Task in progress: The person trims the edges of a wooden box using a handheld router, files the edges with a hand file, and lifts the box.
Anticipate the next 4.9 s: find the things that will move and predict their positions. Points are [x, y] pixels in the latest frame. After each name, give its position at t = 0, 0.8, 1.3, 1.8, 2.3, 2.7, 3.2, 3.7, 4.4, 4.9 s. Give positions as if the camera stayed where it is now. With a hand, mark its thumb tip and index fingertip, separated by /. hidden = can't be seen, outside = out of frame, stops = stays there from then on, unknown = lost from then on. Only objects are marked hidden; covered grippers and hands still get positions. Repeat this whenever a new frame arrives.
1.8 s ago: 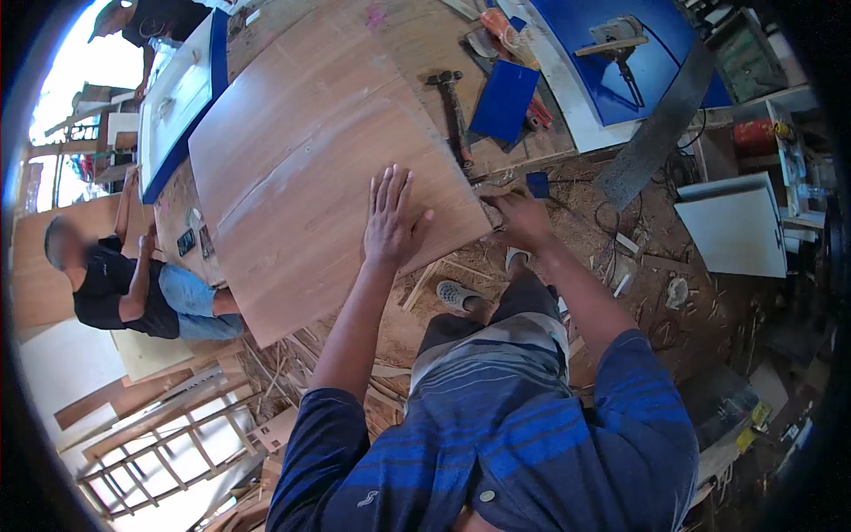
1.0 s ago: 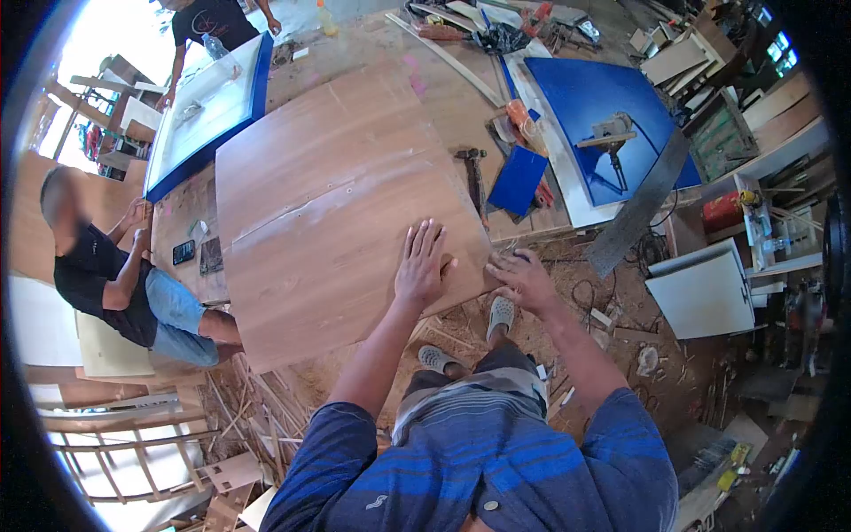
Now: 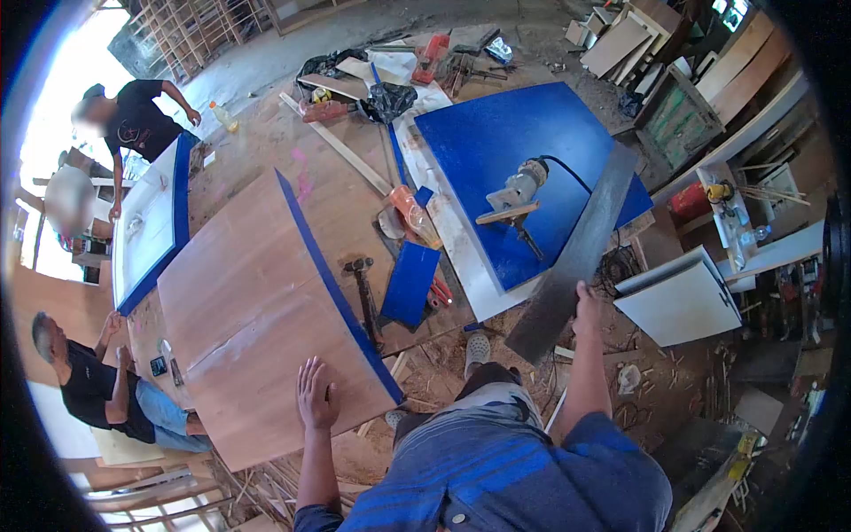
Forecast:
handheld trim router: [519, 190] [519, 190] [519, 190] [519, 190] [515, 194] [548, 250] [491, 466] [407, 496] [440, 452] [425, 444]
long dark laminate strip: [582, 253] [529, 105] [491, 103] [493, 112] stops
left hand: [331, 385]/[324, 366] [330, 384]/[320, 365] [326, 384]/[317, 365] [323, 386]/[313, 366] [334, 392]/[317, 371] [338, 398]/[323, 381] [371, 517]/[358, 504] outside/[382, 523] [410, 510]/[412, 508] [487, 516]/[477, 517]
right hand: [582, 277]/[577, 278] [532, 104]/[532, 104] [469, 96]/[465, 98] [540, 153]/[560, 178] [527, 165]/[515, 174] [580, 259]/[544, 229] [430, 488]/[456, 469] [406, 495]/[405, 481] [436, 458]/[422, 465] [416, 446]/[408, 451]

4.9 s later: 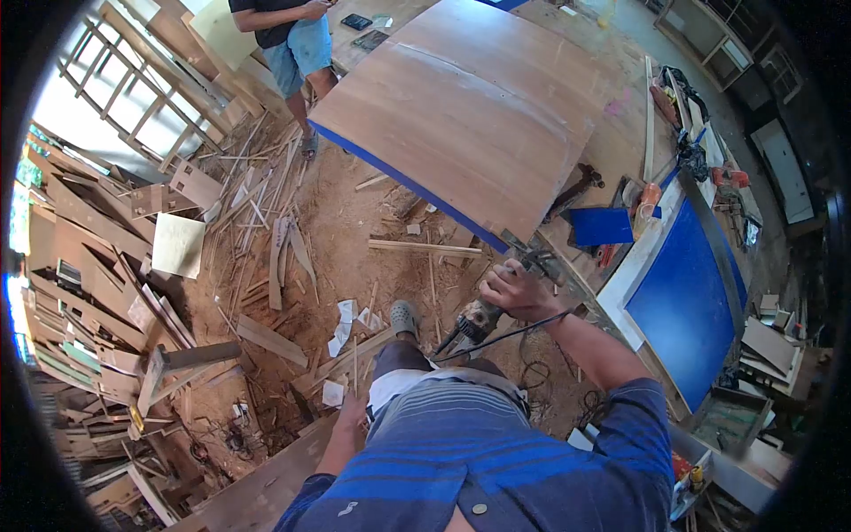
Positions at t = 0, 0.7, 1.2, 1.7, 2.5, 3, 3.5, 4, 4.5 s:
handheld trim router: [492, 301] [484, 293] [466, 273] [440, 255] [404, 229] [392, 221] [381, 209] [361, 194] [350, 179]
left hand: [366, 402]/[356, 393] [400, 307]/[397, 297] [395, 275]/[418, 280] [372, 278]/[360, 251] [432, 324]/[444, 299] [473, 294]/[491, 275] [472, 251]/[477, 221] [462, 240]/[468, 218] [472, 260]/[486, 240]
right hand: [496, 292]/[489, 286] [480, 280]/[473, 275] [459, 268]/[453, 260] [431, 250]/[423, 241] [392, 219]/[388, 212] [379, 212]/[374, 206] [363, 197]/[356, 193] [341, 183]/[335, 178] [329, 172]/[325, 167]

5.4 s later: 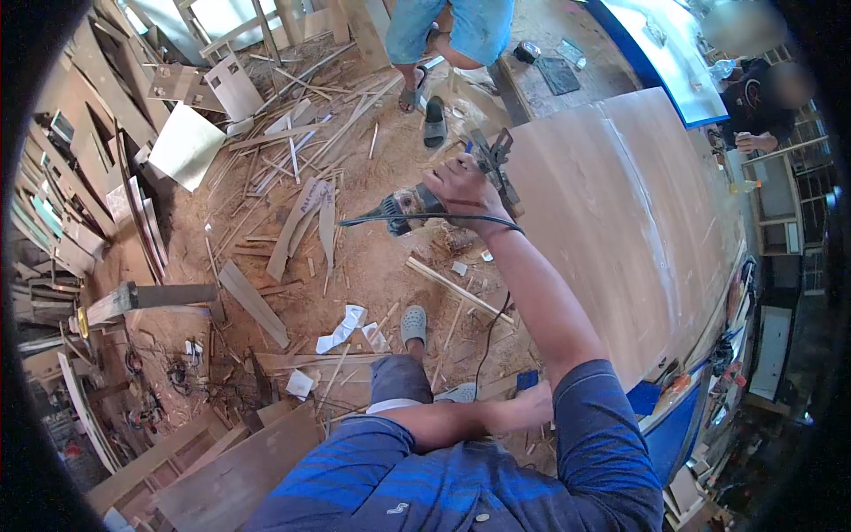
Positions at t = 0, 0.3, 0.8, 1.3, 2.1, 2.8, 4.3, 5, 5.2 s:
handheld trim router: [439, 193] [425, 159] [489, 239] [634, 438] [606, 504] [592, 496] [551, 443] [536, 423] [542, 428]
left hand: [558, 413]/[574, 399] [565, 411]/[581, 396] [446, 349]/[459, 333] [504, 247]/[534, 217] [534, 347]/[573, 331] [607, 485]/[593, 488] [579, 399]/[625, 368] [575, 393]/[624, 366] unknown
right hand: [440, 190]/[434, 181] [421, 159]/[417, 152] [483, 240]/[487, 218] [625, 416]/[659, 423] [603, 485]/[630, 495] [595, 492]/[612, 491] [555, 434]/[553, 429] [542, 414]/[543, 410] [549, 418]/[550, 412]

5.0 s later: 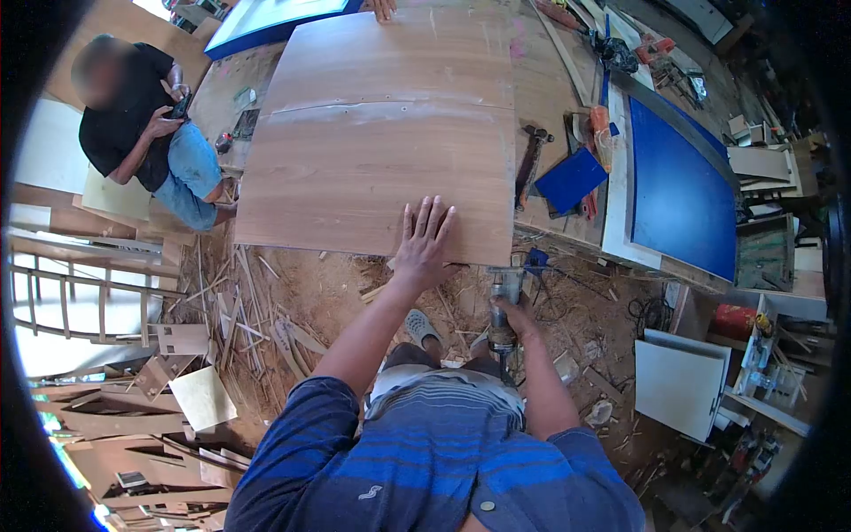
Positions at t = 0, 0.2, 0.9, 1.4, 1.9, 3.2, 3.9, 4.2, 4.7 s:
handheld trim router: [503, 309] [500, 310] [503, 311] [506, 312] [520, 318] [560, 337] [545, 322] [520, 305] [503, 298]
right hand: [492, 299]/[500, 292] [489, 300]/[495, 292] [492, 300]/[496, 295] [496, 301]/[498, 302] [508, 311]/[511, 304] [553, 341]/[560, 327] [538, 327]/[543, 314] [512, 308]/[516, 290] [494, 299]/[501, 283]

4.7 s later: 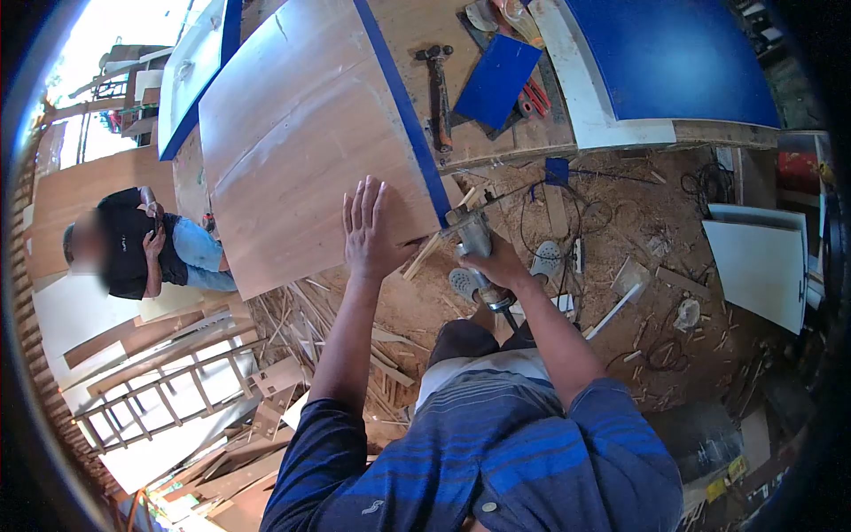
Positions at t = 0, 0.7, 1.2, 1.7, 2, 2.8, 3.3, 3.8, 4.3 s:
handheld trim router: [479, 253] [479, 252] [476, 255] [491, 267] [489, 257] [472, 263] [498, 266] [474, 260] [476, 258]
right hand: [461, 262]/[476, 234] [461, 259]/[473, 239] [455, 263]/[468, 241] [471, 272]/[482, 249] [472, 263]/[488, 237] [453, 270]/[470, 246] [479, 274]/[491, 251] [454, 260]/[469, 242] [453, 262]/[468, 241]

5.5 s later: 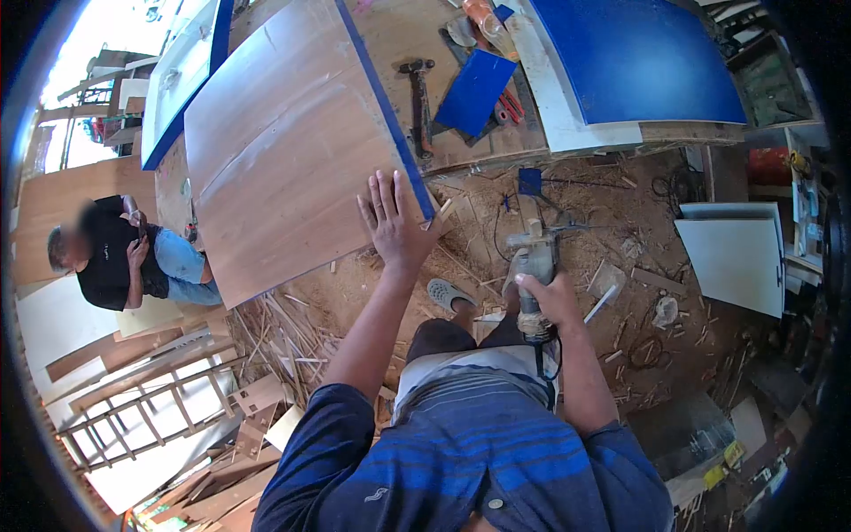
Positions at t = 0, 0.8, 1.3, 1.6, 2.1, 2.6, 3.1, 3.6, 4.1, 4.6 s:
handheld trim router: [535, 282] [549, 257] [541, 235] [527, 236] [481, 262] [430, 282] [458, 273] [503, 182] [462, 77] [462, 88]
left hand: [434, 213]/[397, 173] [532, 303]/[521, 253] [512, 307]/[511, 248] [505, 314]/[499, 255] [458, 325]/[445, 276] [393, 333]/[392, 293] [338, 315]/[328, 291] [255, 283]/[269, 274] [255, 282]/[275, 273] [259, 281]/[280, 275]
right hand: [519, 278]/[526, 270] [539, 248]/[539, 243] [547, 199]/[524, 205] [533, 199]/[508, 203] [497, 213]/[474, 222] [445, 236]/[432, 234] [465, 244]/[451, 236] [507, 158]/[491, 160] [441, 70]/[450, 64] [443, 70]/[455, 68]

